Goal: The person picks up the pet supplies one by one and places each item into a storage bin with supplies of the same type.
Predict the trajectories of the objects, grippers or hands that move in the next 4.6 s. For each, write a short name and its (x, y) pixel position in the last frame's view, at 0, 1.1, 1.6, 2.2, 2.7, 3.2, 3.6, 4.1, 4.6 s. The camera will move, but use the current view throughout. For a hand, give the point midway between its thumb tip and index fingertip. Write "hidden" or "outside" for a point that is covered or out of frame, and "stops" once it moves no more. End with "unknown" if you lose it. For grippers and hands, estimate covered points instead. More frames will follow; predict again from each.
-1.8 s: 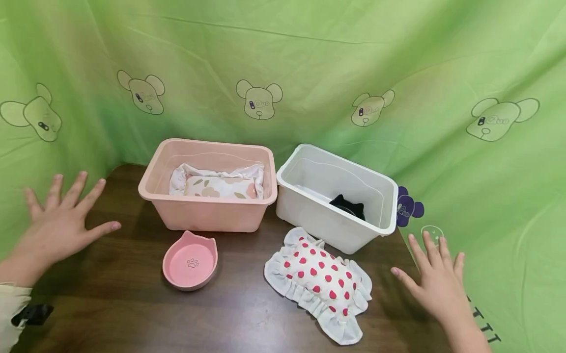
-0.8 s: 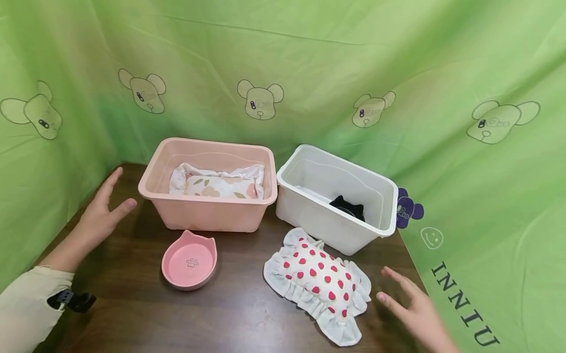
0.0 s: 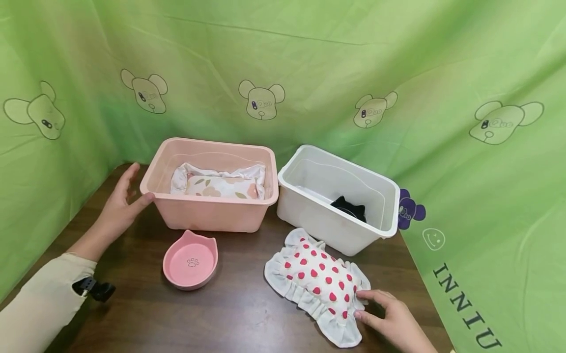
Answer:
ruffled white pillow with red strawberry print: (320, 278) (312, 274) (310, 274) (315, 257) (314, 234) (308, 213) (298, 197) (284, 174) (271, 159)
right hand: (368, 303) (357, 292) (358, 286) (371, 273) (371, 251) (365, 228) (354, 211) (337, 186) (323, 162)

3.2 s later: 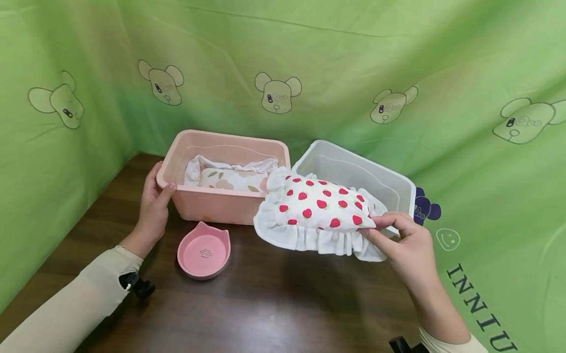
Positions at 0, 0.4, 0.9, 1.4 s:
ruffled white pillow with red strawberry print: (323, 209) (314, 192) (300, 170) (286, 154)
right hand: (381, 226) (371, 209) (354, 182) (339, 158)

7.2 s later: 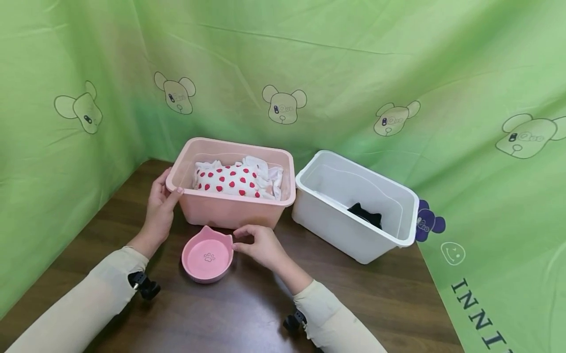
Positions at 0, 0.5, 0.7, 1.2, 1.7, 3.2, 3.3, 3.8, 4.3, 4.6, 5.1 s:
pink cat-ear pet bowl: (208, 256) (207, 256) (207, 256) (222, 261) (222, 262) (289, 246) (294, 241) (317, 215) (338, 186) (341, 171) (343, 165)
right hand: (248, 240) (244, 240) (245, 239) (249, 235) (248, 237) (305, 221) (312, 215) (339, 188) (361, 161) (364, 147) (367, 146)

